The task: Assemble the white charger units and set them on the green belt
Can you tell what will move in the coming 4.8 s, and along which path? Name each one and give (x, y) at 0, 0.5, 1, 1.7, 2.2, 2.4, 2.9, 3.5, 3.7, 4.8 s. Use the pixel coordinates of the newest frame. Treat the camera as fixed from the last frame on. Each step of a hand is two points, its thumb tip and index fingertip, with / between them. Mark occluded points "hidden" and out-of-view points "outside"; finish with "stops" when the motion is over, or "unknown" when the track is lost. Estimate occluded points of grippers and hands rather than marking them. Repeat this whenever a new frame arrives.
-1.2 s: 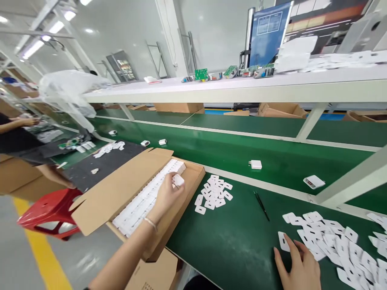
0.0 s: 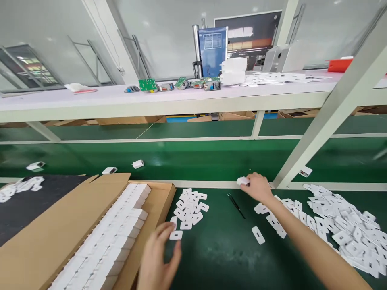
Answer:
white charger: (243, 181) (226, 260) (227, 269) (229, 265) (226, 256) (229, 253) (231, 257) (229, 252) (231, 254) (145, 202)
white slotted cover plate: (258, 235) (258, 234) (264, 231) (238, 269) (228, 263) (229, 261) (232, 262) (229, 256) (231, 260) hidden
left hand: (177, 242)/(178, 227) (228, 263)/(231, 251) (230, 267)/(233, 254) (232, 267)/(234, 250) (221, 256)/(233, 249) (220, 256)/(234, 241) (227, 253)/(238, 248) (223, 247)/(234, 243) (227, 255)/(235, 245) (150, 203)/(150, 201)
right hand: (240, 179)/(244, 181) (253, 239)/(257, 232) (268, 231)/(263, 226) (242, 260)/(238, 266) (230, 252)/(228, 239) (233, 251)/(228, 242) (237, 250)/(231, 247) (233, 249)/(230, 245) (233, 252)/(230, 245) (251, 227)/(254, 214)

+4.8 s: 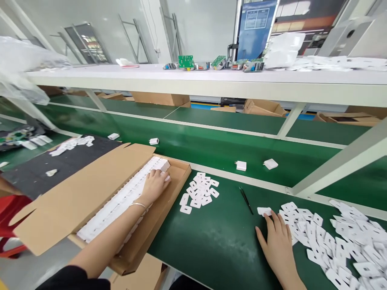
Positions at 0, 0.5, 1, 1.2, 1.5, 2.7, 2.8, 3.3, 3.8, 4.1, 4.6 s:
white charger: (241, 166) (255, 170) (233, 220) (233, 242) (228, 232) (230, 234) (229, 234) (234, 237) (232, 235) (232, 232) (232, 237)
white slotted cover plate: (264, 211) (262, 212) (262, 212) (262, 212) (261, 211) (231, 237) (230, 236) (234, 241) (232, 239) (231, 236) (232, 241)
left hand: (168, 178)/(168, 176) (159, 183)/(160, 173) (221, 236)/(229, 215) (228, 246)/(239, 239) (228, 237)/(234, 230) (225, 234)/(237, 229) (224, 231)/(236, 229) (229, 234)/(240, 229) (228, 228)/(239, 231) (227, 226)/(238, 230) (230, 237)/(238, 229)
right hand: (258, 227)/(263, 217) (257, 174)/(256, 165) (232, 221)/(236, 211) (237, 250)/(234, 220) (269, 219)/(259, 204) (236, 241)/(227, 226) (234, 241)/(229, 221) (239, 234)/(233, 227) (237, 234)/(233, 229) (232, 235)/(231, 227) (238, 236)/(233, 229)

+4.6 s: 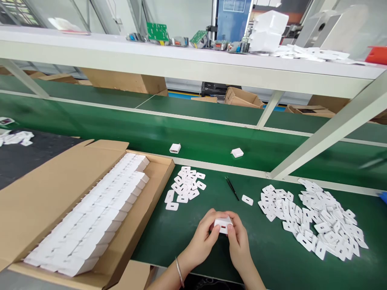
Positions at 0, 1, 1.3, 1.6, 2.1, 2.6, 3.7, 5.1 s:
white charger: (223, 225) (149, 167) (146, 169) (148, 170) (150, 173) stops
white charger: (175, 148) (175, 148) (175, 148) (175, 148) (233, 158) (245, 182) (244, 209) (240, 211)
white slotted cover plate: (247, 200) (247, 200) (247, 200) (245, 199) (249, 203) (251, 199) (253, 213) (248, 216)
left hand: (221, 224)/(227, 216) (151, 167)/(150, 162) (150, 170)/(148, 167) (170, 160)/(168, 153) (234, 160)/(233, 156) (238, 172)/(243, 178) (233, 198)/(239, 206) (230, 207)/(240, 206)
right hand: (228, 222)/(222, 216) (253, 204)/(252, 199) (250, 204)/(251, 196) (244, 206)/(241, 199) (247, 206)/(243, 203) (249, 204)/(245, 200) (246, 208)/(235, 202) (240, 208)/(234, 204)

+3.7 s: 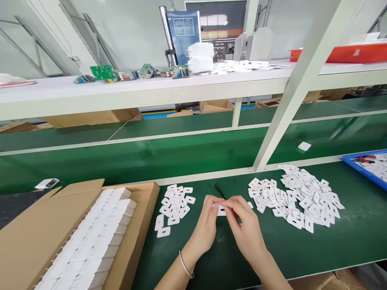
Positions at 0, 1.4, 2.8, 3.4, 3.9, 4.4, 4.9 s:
white charger: (220, 209) (223, 211) (219, 215) (208, 219) (132, 191) (131, 188) (132, 194)
white charger: (47, 184) (47, 184) (47, 184) (47, 184) (47, 184) (47, 184) (189, 160)
white slotted cover plate: (221, 210) (222, 216) (220, 219) hidden hidden hidden hidden
white slotted cover plate: (250, 205) (250, 205) (250, 205) (250, 205) (243, 204) (244, 210) (245, 210)
left hand: (215, 201)/(224, 207) (216, 211)/(226, 207) (215, 214)/(223, 211) (203, 218)/(207, 203) (136, 188)/(135, 186) (135, 184)/(132, 183) (196, 162)/(192, 160)
right hand: (227, 206)/(217, 205) (224, 208)/(220, 206) (221, 214)/(217, 210) (217, 225)/(217, 199) (246, 212)/(242, 203) (244, 215)/(243, 208) (246, 213)/(244, 207)

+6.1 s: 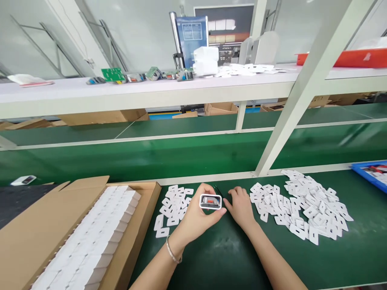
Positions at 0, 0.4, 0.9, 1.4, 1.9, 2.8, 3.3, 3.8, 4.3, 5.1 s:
white charger: (210, 201) (193, 190) (193, 178) (201, 182) (202, 182) (204, 180) (198, 172) (192, 168) (201, 169) (212, 184)
white slotted cover plate: hidden hidden hidden hidden hidden hidden (232, 192) (241, 204) (244, 204) (216, 189)
black tweezers: (221, 194) (225, 179) (241, 172) (220, 199) (223, 203) (240, 196) (248, 177) (212, 194) stops
left hand: (224, 209)/(214, 199) (216, 200)/(202, 193) (207, 181)/(203, 175) (203, 185)/(205, 167) (204, 186)/(204, 169) (205, 182)/(210, 168) (205, 181)/(201, 167) (202, 177)/(201, 166) (208, 175)/(213, 170) (213, 180)/(221, 188)
right hand: (227, 198)/(227, 196) (224, 168)/(223, 167) (240, 171)/(227, 172) (219, 204)/(208, 205) (222, 203)/(210, 209) (228, 190)/(216, 189) (235, 172)/(227, 171) (240, 202)/(234, 192) (244, 204)/(246, 206) (217, 192)/(215, 185)

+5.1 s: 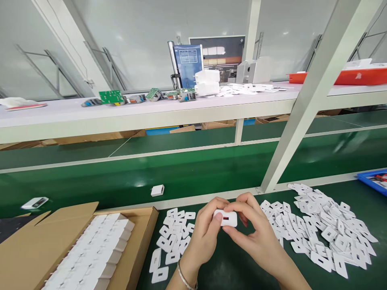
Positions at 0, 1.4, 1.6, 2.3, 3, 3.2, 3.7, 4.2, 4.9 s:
white charger: (226, 218) (218, 204) (217, 203) (218, 197) (120, 212) (130, 216) (126, 213) (128, 214) (131, 217)
white charger: (158, 190) (158, 190) (158, 190) (158, 190) (240, 178) (244, 176) (259, 172) stops
white charger: (35, 203) (35, 203) (35, 203) (35, 203) (35, 203) (35, 203) (35, 203) (35, 203) (206, 181)
white slotted cover plate: (226, 218) (219, 210) (218, 208) (218, 204) hidden hidden hidden hidden hidden
left hand: (221, 208)/(231, 216) (213, 202)/(225, 198) (209, 202)/(223, 194) (202, 191)/(216, 187) (131, 205)/(122, 198) (137, 214)/(131, 206) (136, 210)/(121, 205) (142, 195)/(126, 188) (189, 178)/(184, 177)
right hand: (227, 222)/(224, 213) (222, 198)/(218, 200) (221, 197)/(216, 197) (218, 200)/(218, 190) (238, 176)/(238, 173) (242, 176)/(243, 174) (244, 177)/(246, 175) (245, 189)/(249, 192) (234, 203)/(241, 205)

